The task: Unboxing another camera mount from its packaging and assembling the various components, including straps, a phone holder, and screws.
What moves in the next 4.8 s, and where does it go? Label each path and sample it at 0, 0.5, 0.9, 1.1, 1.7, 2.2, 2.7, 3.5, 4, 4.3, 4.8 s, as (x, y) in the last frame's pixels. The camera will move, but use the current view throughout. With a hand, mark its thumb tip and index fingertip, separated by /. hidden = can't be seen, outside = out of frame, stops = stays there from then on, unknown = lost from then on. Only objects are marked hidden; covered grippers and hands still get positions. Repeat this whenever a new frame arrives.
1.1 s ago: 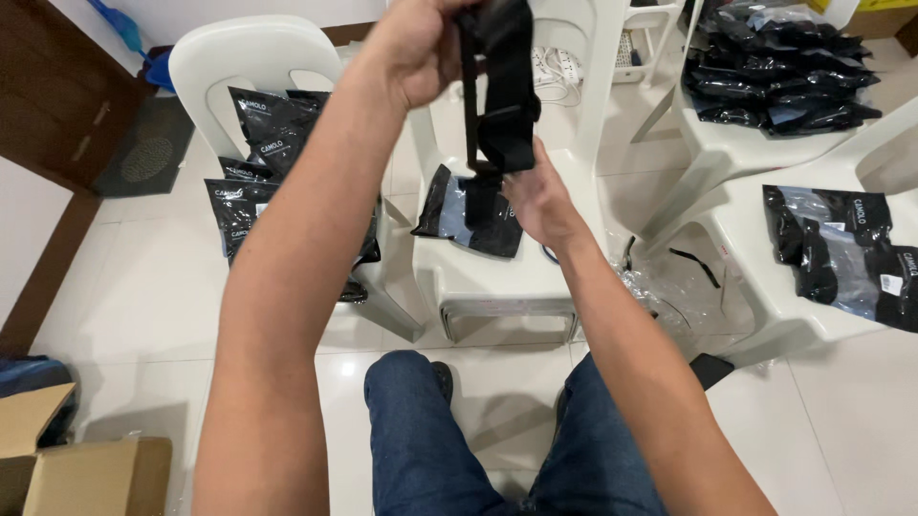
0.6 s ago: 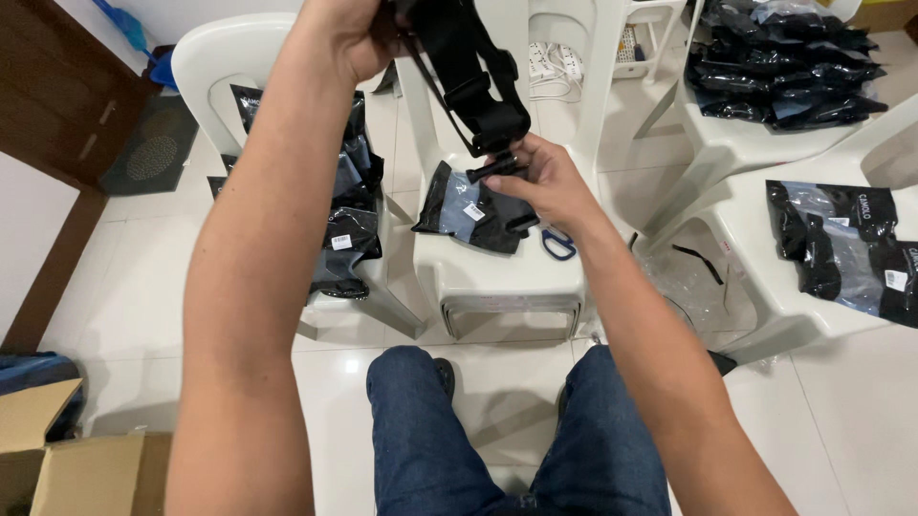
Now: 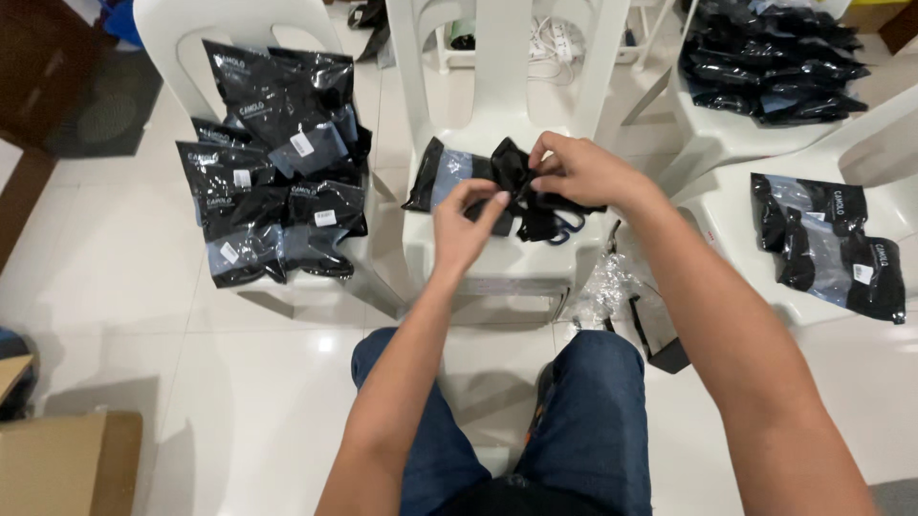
black head strap mount with phone holder: (522, 193) (521, 199) (525, 197) (524, 197) (526, 200) (520, 195) (514, 194) (496, 159) (503, 167) (494, 195) (516, 160)
left hand: (504, 192)/(493, 184) (525, 209)/(516, 217) (530, 214)/(514, 221) (530, 218)/(514, 224) (489, 192)/(486, 191) (463, 161)/(474, 159) (473, 189)/(474, 165) (466, 12)/(452, 4) (447, 36)/(442, 45) (459, 97)/(450, 98) (508, 118)/(498, 107)
right hand: (538, 187)/(536, 163) (537, 191)/(542, 183) (543, 187)/(546, 182) (544, 188)/(547, 182) (544, 191)/(545, 168) (569, 213)/(566, 157) (565, 212)/(567, 167) (516, 212)/(514, 196) (520, 227)/(505, 195) (512, 221)/(510, 214) (538, 175)/(530, 170)

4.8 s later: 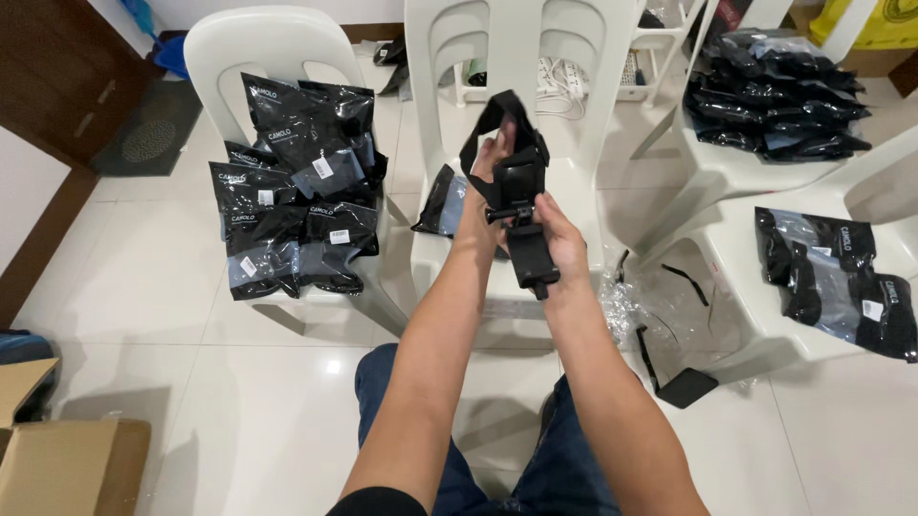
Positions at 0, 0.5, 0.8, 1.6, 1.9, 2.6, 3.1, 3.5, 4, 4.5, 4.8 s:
black head strap mount with phone holder: (518, 183) (500, 195) (495, 207) (512, 226) (515, 218) (521, 218) (543, 231) (485, 239) (464, 248) (477, 252) (482, 248)
left hand: (512, 145)/(502, 135) (460, 124)/(454, 95) (463, 126)/(499, 114) (416, 171)/(482, 103) (418, 174)/(476, 107) (463, 196)/(458, 159) (472, 240)/(484, 239) (465, 233)/(472, 256) (438, 251)/(454, 266) (455, 256)/(461, 249) (471, 238)/(477, 237)
right hand: (537, 197)/(529, 192) (519, 219)/(519, 213) (510, 232)/(518, 222) (528, 256)/(528, 240) (529, 248)/(528, 235) (564, 224)/(546, 213) (556, 218)/(552, 206) (523, 210)/(514, 203) (533, 258)/(536, 247) (510, 275)/(523, 230) (515, 257)/(519, 222)

